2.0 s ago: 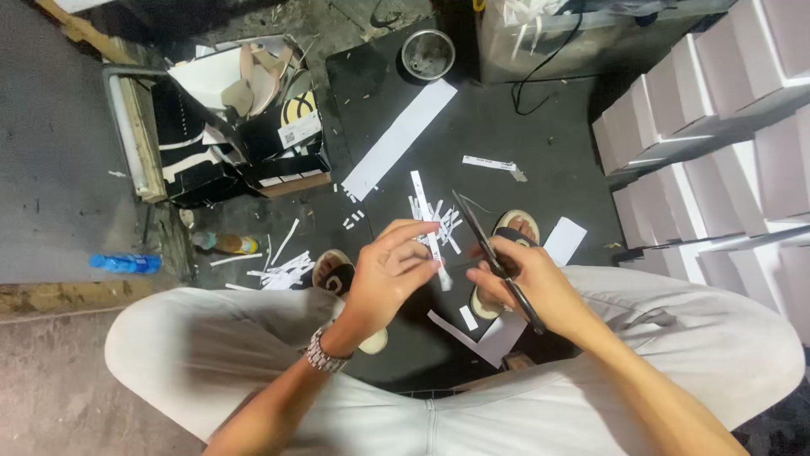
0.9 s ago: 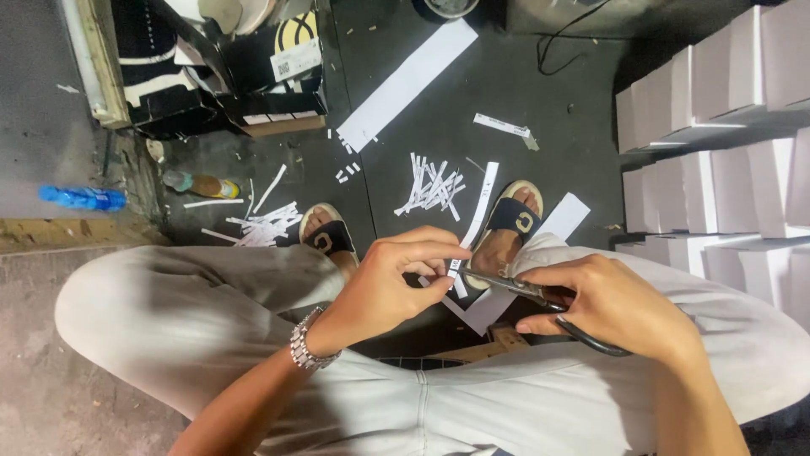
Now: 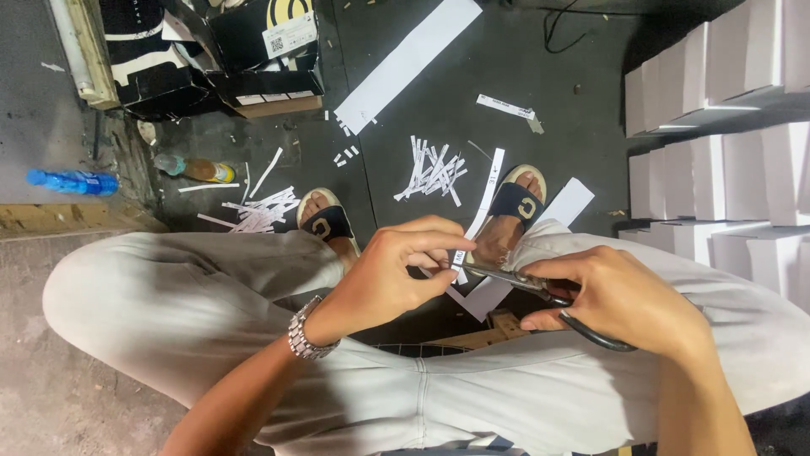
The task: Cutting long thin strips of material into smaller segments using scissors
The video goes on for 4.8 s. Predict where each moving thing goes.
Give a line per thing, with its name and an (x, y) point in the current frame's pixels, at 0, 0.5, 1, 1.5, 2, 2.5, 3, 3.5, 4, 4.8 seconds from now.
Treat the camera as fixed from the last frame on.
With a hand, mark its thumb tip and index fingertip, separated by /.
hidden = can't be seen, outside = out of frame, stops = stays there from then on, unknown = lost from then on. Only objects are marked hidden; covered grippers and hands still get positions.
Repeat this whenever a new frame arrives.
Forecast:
black-handled metal scissors: (544, 290) (544, 289) (548, 290) (571, 279) (567, 291) (566, 296) (564, 283) (517, 209) (510, 225) (562, 197)
thin white label strip: (482, 215) (484, 214) (484, 215) (376, 133) (405, 147) hidden hidden hidden hidden hidden
thin white label strip: hidden hidden hidden hidden hidden hidden hidden (360, 147) (477, 238) (500, 206)
left hand: (457, 272)/(478, 250) (458, 275)/(478, 251) (458, 277)/(481, 253) (352, 170)/(369, 153) (396, 172)/(407, 164) (298, 199)/(277, 180) (290, 202)/(282, 190) (358, 138)/(351, 123) (460, 201)/(456, 176) (487, 282)/(505, 252)
right hand: (521, 331)/(530, 303) (521, 328)/(538, 304) (527, 329)/(540, 304) (551, 301)/(568, 282) (553, 318)/(561, 284) (557, 321)/(565, 301) (552, 311)/(559, 266) (486, 223)/(498, 202) (463, 257)/(481, 195) (499, 212)/(535, 160)

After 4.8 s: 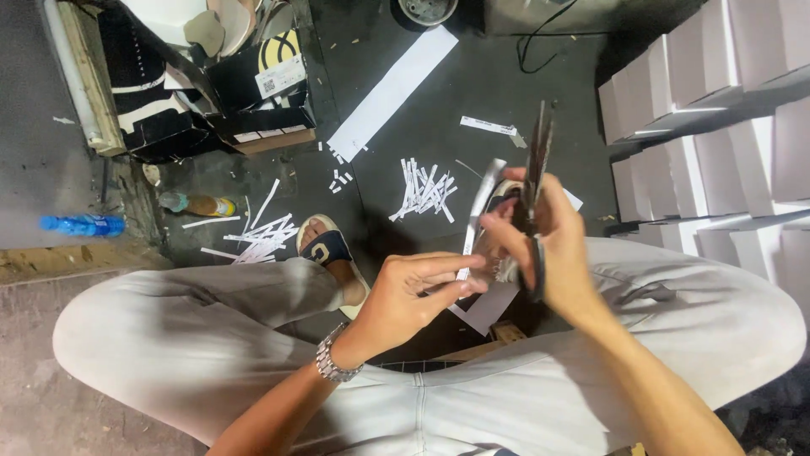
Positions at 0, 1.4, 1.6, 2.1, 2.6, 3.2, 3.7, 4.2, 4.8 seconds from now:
black-handled metal scissors: (533, 205) (535, 291) (535, 291) (546, 291) (552, 294) (555, 301) (559, 302) (551, 294) (536, 274)
thin white label strip: (476, 218) (450, 231) (451, 233) (447, 229) (306, 151) (415, 175) hidden hidden hidden
left hand: (470, 290)/(483, 260) (452, 283)/(468, 255) (449, 284)/(468, 256) (451, 280)/(464, 248) (317, 187)/(319, 169) (421, 187)/(426, 181) (311, 218)/(312, 208) (277, 236)/(280, 231) (278, 195)/(276, 210)
right hand: (476, 223)/(505, 173) (519, 340)/(528, 305) (517, 340)/(535, 307) (528, 336)/(529, 300) (528, 327)/(530, 291) (549, 328)/(551, 292) (549, 328)/(557, 295) (538, 320)/(552, 296) (520, 297)/(544, 281)

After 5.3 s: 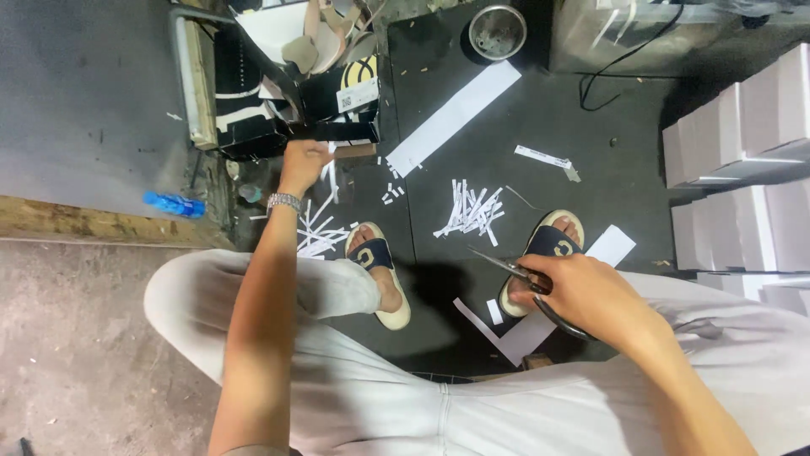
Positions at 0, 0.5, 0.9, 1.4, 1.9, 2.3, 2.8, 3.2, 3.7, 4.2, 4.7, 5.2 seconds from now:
black-handled metal scissors: (532, 279) (518, 284) (513, 278) (578, 217) (571, 229) (601, 227) (632, 308) (592, 318) (588, 318) (589, 321) (604, 309) (587, 336)
thin white label strip: (332, 171) (357, 222) (384, 207) (521, 205) (515, 206) (540, 224) (506, 220) (514, 227) (522, 234) (522, 239) (439, 167) (436, 189)
left hand: (331, 155)/(329, 149) (369, 210)/(365, 211) (387, 211)/(379, 203) (523, 186)/(515, 177) (517, 197)/(507, 191) (534, 281)/(537, 252) (501, 277)/(508, 259) (504, 286)/(513, 265) (510, 295)/(520, 273) (510, 297)/(519, 277) (432, 198)/(438, 183) (433, 203)/(439, 195)
right hand: (519, 298)/(518, 269) (511, 302)/(507, 277) (492, 292)/(500, 273) (532, 231)/(555, 216) (518, 248)/(542, 229) (542, 242)/(567, 228) (593, 350)/(588, 300) (569, 368)/(581, 331) (565, 364)/(580, 333) (564, 361)/(582, 337) (576, 338)/(604, 325) (574, 361)/(585, 337)

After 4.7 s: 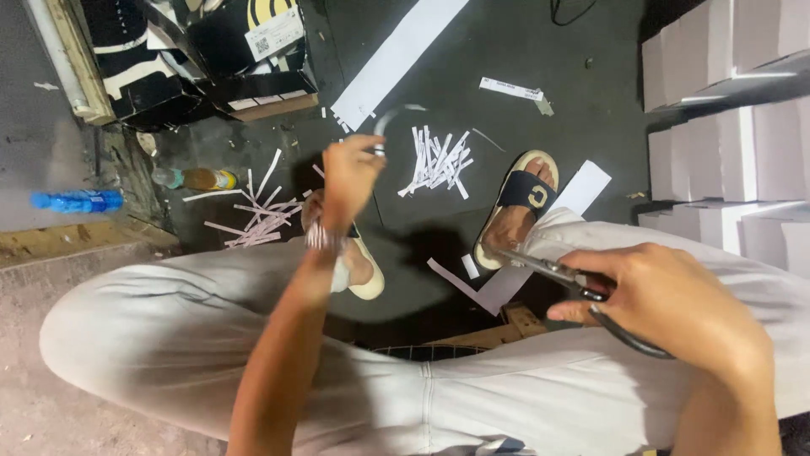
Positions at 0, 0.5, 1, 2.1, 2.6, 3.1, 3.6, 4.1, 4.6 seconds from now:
black-handled metal scissors: (580, 281) (561, 303) (567, 306) (555, 196) (558, 227) (616, 306) (552, 307) stops
thin white label strip: (385, 122) (390, 139) hidden hidden hidden hidden hidden hidden hidden
thin white label strip: (320, 174) (320, 174) (321, 176) (583, 202) (620, 391) (498, 317) (456, 235) (462, 231) (468, 232)
left hand: (382, 160)/(386, 141) (389, 155)/(394, 146) (334, 186)/(311, 193) (513, 173)/(526, 154) (511, 282)/(487, 241) (450, 283)/(468, 259) (463, 298)/(475, 273) (466, 305)/(478, 283) (465, 306)/(479, 285)
right hand: (551, 317)/(580, 297) (549, 333)/(559, 303) (554, 334)/(562, 294) (508, 217)/(529, 200) (498, 247)/(527, 232) (577, 357)/(592, 314) (532, 365)/(543, 319) stops

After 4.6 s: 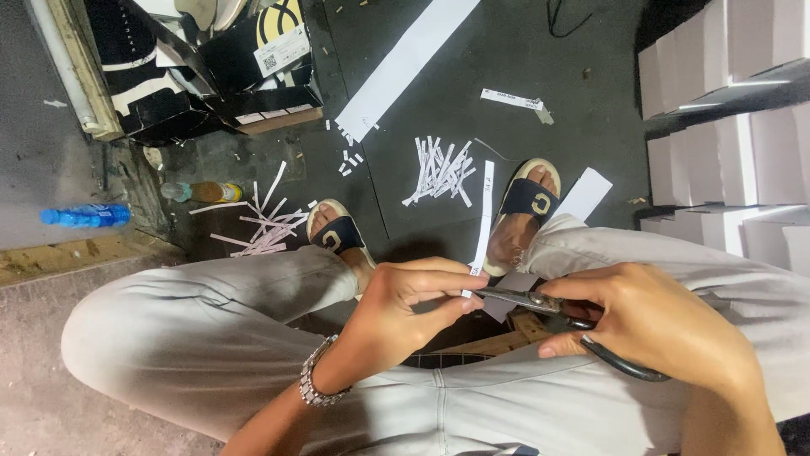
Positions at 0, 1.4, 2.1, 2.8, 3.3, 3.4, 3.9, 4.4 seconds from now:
black-handled metal scissors: (557, 308) (601, 295) (577, 325) (578, 318) (573, 276) (548, 223) (538, 226) (572, 229)
thin white label strip: (486, 225) (464, 163) (326, 116) hidden hidden hidden hidden hidden
thin white label strip: hidden hidden hidden hidden (310, 169) (353, 172) (507, 246) (507, 256)
left hand: (473, 304)/(486, 283) (463, 233)/(465, 232) (340, 146)/(346, 140) (269, 213)/(265, 202) (308, 176)/(312, 177) (355, 143)/(356, 143) (504, 211)/(477, 189) (520, 310)/(536, 296)
right hand: (538, 362)/(550, 317) (577, 334)/(587, 293) (575, 354)/(575, 316) (573, 344)/(572, 302) (541, 288)/(552, 250) (520, 241)/(531, 229) (487, 253)/(508, 196) (512, 250)/(538, 192)

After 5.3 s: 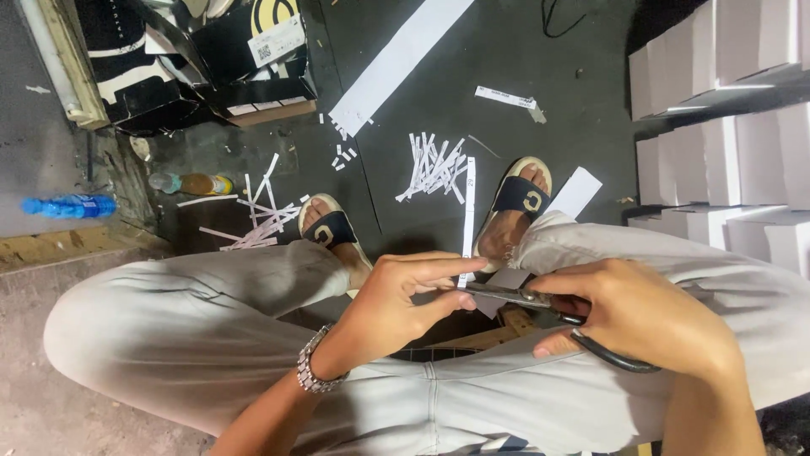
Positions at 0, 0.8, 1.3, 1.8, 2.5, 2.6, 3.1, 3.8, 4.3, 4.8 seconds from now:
black-handled metal scissors: (547, 304) (545, 309) (557, 294) (538, 320) (538, 319) (533, 314) (524, 293) (516, 220) (590, 195) (646, 300)
thin white label strip: (470, 222) (480, 231) (358, 143) (378, 134) hidden hidden hidden hidden hidden hidden
thin white label strip: hidden hidden hidden hidden hidden hidden (289, 199) (422, 165) (519, 273) (500, 255)
left hand: (470, 297)/(485, 265) (473, 308)/(492, 277) (360, 178)/(370, 156) (386, 172)/(396, 153) (279, 221)/(276, 211) (283, 220)/(283, 218) (289, 199)/(285, 207) (415, 181)/(420, 135) (513, 306)/(514, 267) (494, 334)/(525, 299)
right hand: (532, 359)/(534, 309) (529, 361)/(529, 314) (536, 337)/(545, 289) (535, 358)/(536, 315) (533, 350)/(538, 314) (528, 342)/(537, 308) (514, 326)/(520, 292) (478, 232)/(492, 188) (527, 217)/(557, 166) (604, 351)/(589, 277)

